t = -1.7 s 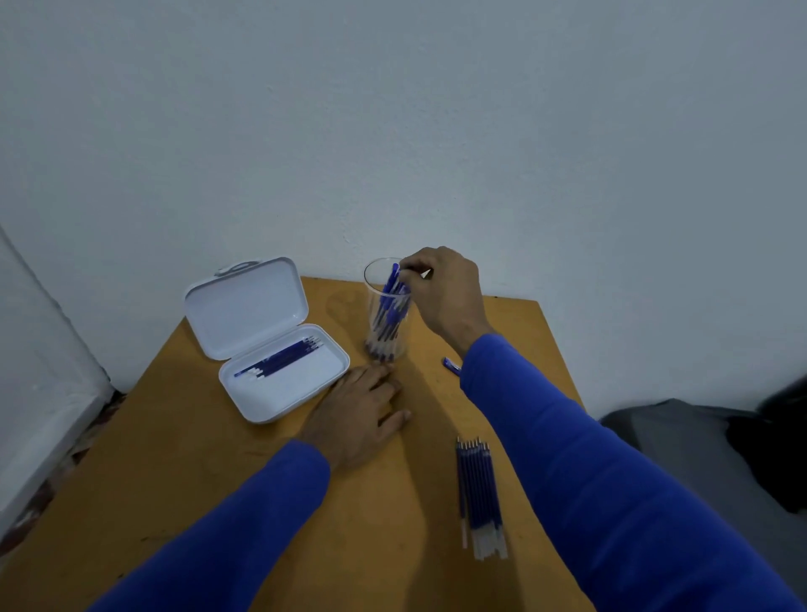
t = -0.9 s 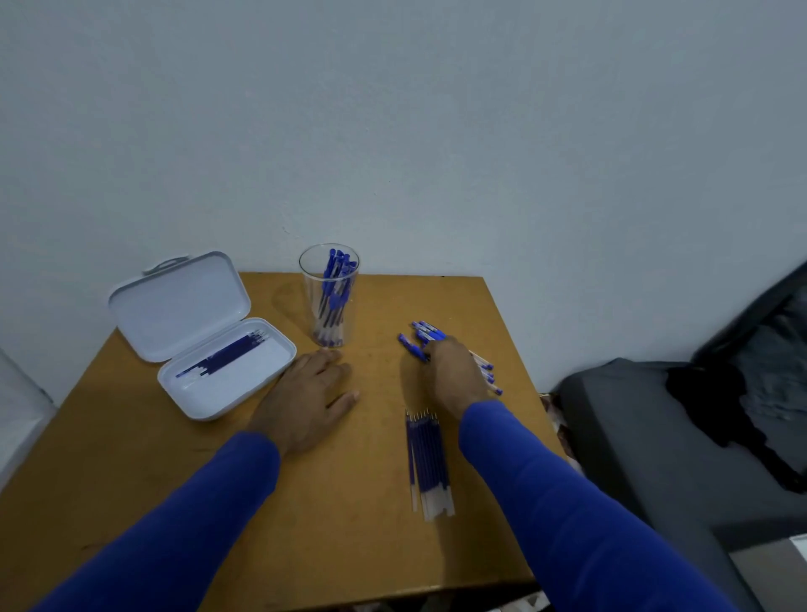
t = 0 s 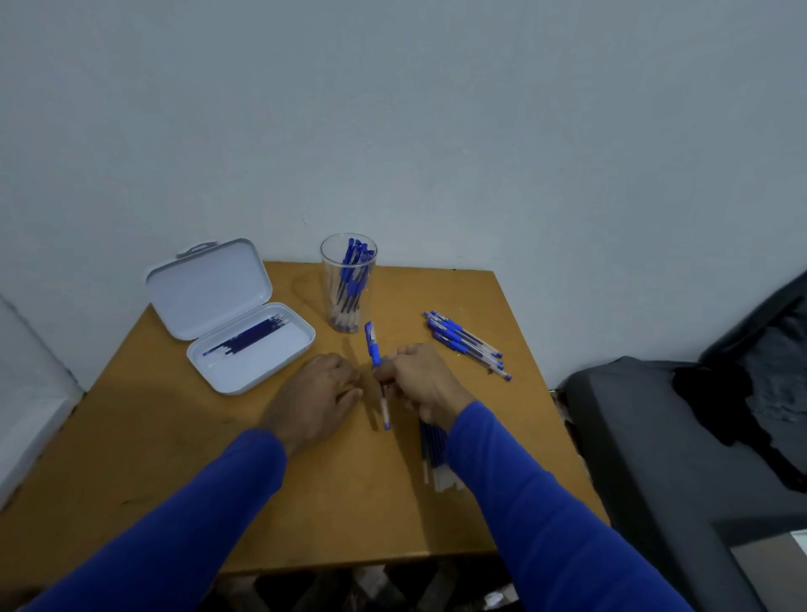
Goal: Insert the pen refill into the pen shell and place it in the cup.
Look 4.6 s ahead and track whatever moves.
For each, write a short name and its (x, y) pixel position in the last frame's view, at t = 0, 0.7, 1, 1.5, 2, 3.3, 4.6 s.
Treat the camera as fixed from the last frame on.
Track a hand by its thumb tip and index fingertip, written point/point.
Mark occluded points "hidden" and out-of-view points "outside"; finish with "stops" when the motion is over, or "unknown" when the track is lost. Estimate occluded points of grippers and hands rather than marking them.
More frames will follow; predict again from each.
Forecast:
clear pen shell with blue grip: (380, 379) (323, 428) (320, 438) (312, 439) (312, 442) (304, 436) (301, 438)
blue pen cap: (371, 334) (338, 404) (341, 414) (340, 423) (342, 426) (353, 413) hidden
left hand: (360, 386)/(363, 373) (313, 440)/(323, 420) (317, 451)/(323, 427) (318, 444)/(325, 428) (318, 443)/(327, 433) (312, 437)/(321, 426) (311, 438)/(319, 422)
right hand: (378, 378)/(384, 369) (319, 445)/(317, 441) (331, 413)/(331, 427) (333, 424)/(332, 420) (337, 426)/(332, 422) (345, 409)/(348, 409) (323, 422)/(327, 401)

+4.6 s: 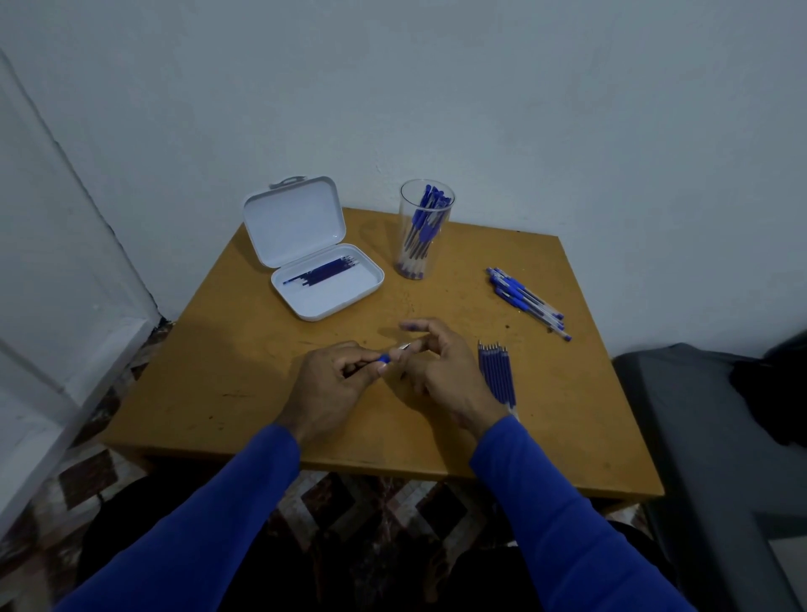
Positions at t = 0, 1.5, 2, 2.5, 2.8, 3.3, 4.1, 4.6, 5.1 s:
clear pen shell with blue grip: (375, 362) (376, 360) (376, 361) (375, 359) (375, 358) (377, 358) (412, 359) stops
small silver pen tip: (403, 348) (430, 332) (419, 359) hidden hidden hidden hidden hidden hidden
thin blue pen refill: hidden (402, 344) (401, 347) (399, 346) (400, 344) (421, 333) (517, 344) (512, 363) hidden
left hand: (383, 364)/(392, 350) (384, 364)/(388, 348) (383, 364)/(389, 347) (383, 364)/(390, 347) (382, 364)/(388, 348) (383, 364)/(389, 351) (420, 362)/(426, 351) stops
right hand: (396, 350)/(399, 333) (429, 333)/(423, 331) (421, 359)/(415, 350) (407, 348)/(400, 347) (414, 336)/(407, 342) (431, 322)/(421, 325) (514, 346)/(516, 349) (488, 355)/(508, 375) (474, 365)/(509, 361)

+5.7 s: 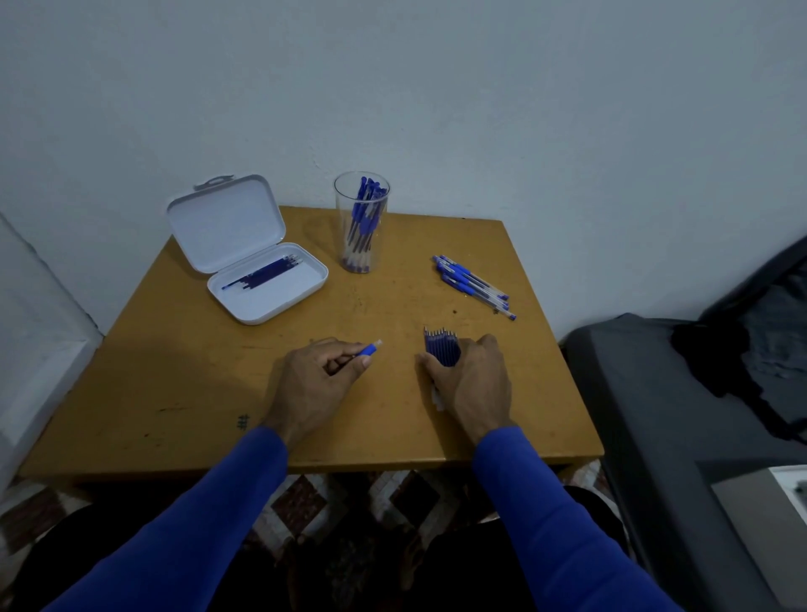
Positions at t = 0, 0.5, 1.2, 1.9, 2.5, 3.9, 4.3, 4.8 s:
clear pen shell with blue grip: (358, 355) (358, 354) (247, 325) (176, 326) (178, 327) (331, 347) stops
thin blue pen refill: hidden hidden hidden hidden (229, 279) (393, 299) (371, 316) (356, 336)
left hand: (365, 358)/(367, 343) (366, 358)/(368, 342) (255, 331)/(255, 315) (185, 326)/(185, 317) (188, 326)/(188, 315) (339, 349)/(342, 336) stops
right hand: (421, 351)/(458, 340) (423, 352)/(457, 340) (300, 300)/(305, 291) (262, 283)/(253, 279) (257, 280)/(243, 273) (374, 309)/(368, 321) (378, 304)/(374, 321) (372, 349)/(366, 340)

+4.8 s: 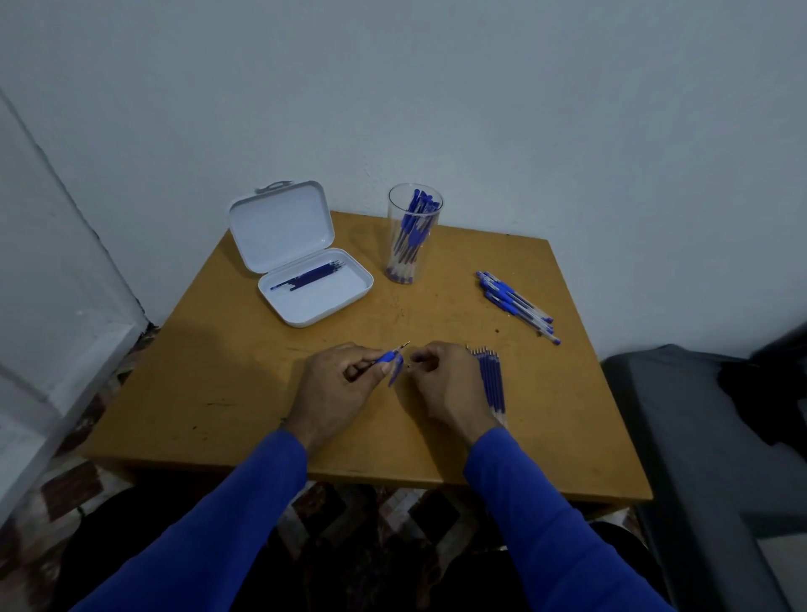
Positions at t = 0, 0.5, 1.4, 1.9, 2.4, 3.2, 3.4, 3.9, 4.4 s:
blue pen cap: (396, 371) (396, 371) (396, 371) (396, 371) (396, 371) (396, 371) (396, 371) (416, 349) (435, 344)
small silver pen tip: (415, 361) (423, 349) (410, 358) (412, 360) (411, 360) (407, 362) (400, 347) (402, 349) (407, 355)
right hand: (414, 362)/(409, 352) (431, 350)/(424, 345) (415, 358)/(407, 352) (413, 362)/(404, 360) (413, 361)/(406, 361) (410, 358)/(404, 362) (417, 343)/(415, 332) (400, 356)/(408, 346) (421, 343)/(429, 338)

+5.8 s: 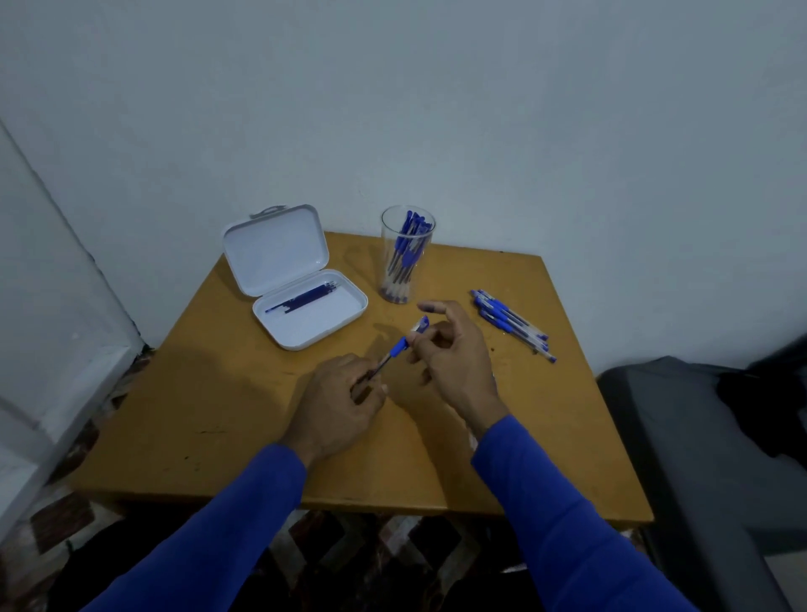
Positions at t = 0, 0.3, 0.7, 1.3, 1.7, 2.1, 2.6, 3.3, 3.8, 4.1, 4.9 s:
clear pen shell with blue grip: (388, 357) (424, 269) (428, 200) (401, 248) (402, 249) hidden hidden hidden hidden hidden hidden
blue pen cap: (420, 327) (452, 230) (461, 167) (410, 216) (409, 218) hidden hidden hidden hidden hidden hidden
clear pen shell with blue grip: hidden hidden hidden hidden hidden hidden (498, 327) (496, 332) (466, 328) (415, 357) (360, 388)
blue pen cap: hidden hidden hidden hidden hidden hidden (482, 319) (479, 324) (449, 313) (395, 318) (389, 368)
left hand: (387, 382)/(382, 379) (409, 355)/(402, 335) (434, 348)/(426, 316) (431, 348)/(425, 320) (432, 348)/(426, 322) (431, 348)/(426, 324) (431, 348)/(426, 323) (431, 348)/(426, 322) (415, 358)/(412, 333) (378, 378)/(376, 357) (358, 395)/(368, 376)
right hand: (413, 330)/(418, 307) (444, 241)/(445, 215) (455, 177)/(458, 156) (414, 219)/(411, 210) (433, 219)/(426, 217) (502, 303)/(499, 302) (507, 324)/(508, 322) (503, 331)/(503, 327) (469, 328)/(470, 315) (402, 341)/(398, 299) (375, 372)/(379, 370)

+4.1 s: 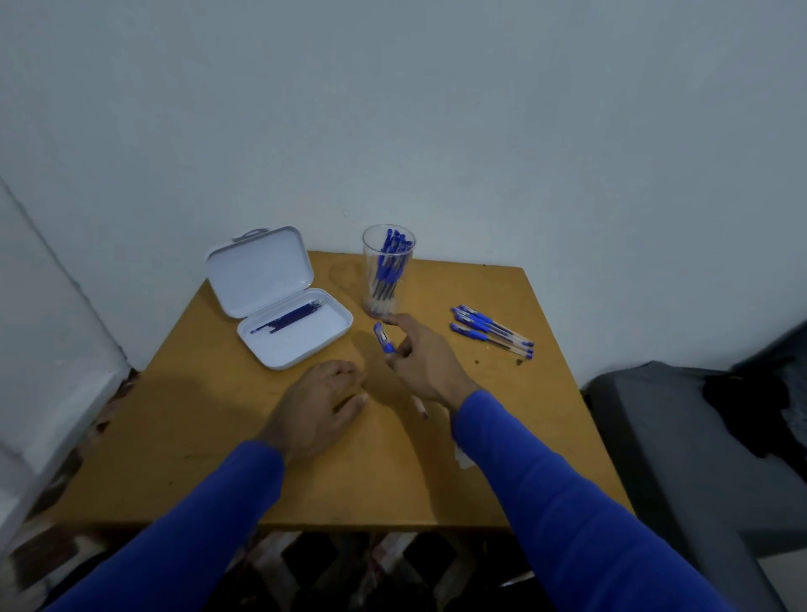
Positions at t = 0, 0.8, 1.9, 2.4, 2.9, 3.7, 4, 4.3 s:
clear pen shell with blue grip: (401, 371) (347, 404) (348, 409) (346, 407) (345, 409) (343, 411) (345, 416) (347, 418)
blue pen cap: (381, 333) (374, 384) (371, 396) (368, 394) (377, 394) (385, 384) (363, 403) (363, 403)
left hand: (365, 393)/(363, 373) (345, 411)/(355, 392) (348, 413)/(354, 414) (351, 410)/(353, 414) (346, 414)/(351, 413) (353, 416)/(356, 400) (356, 422)/(356, 405) (358, 425)/(359, 408)
right hand: (388, 355)/(384, 314) (362, 388)/(366, 386) (366, 397)/(360, 395) (363, 397)/(358, 391) (367, 393)/(368, 390) (372, 383)/(377, 382) (372, 381)/(380, 413) (371, 397)/(375, 420)

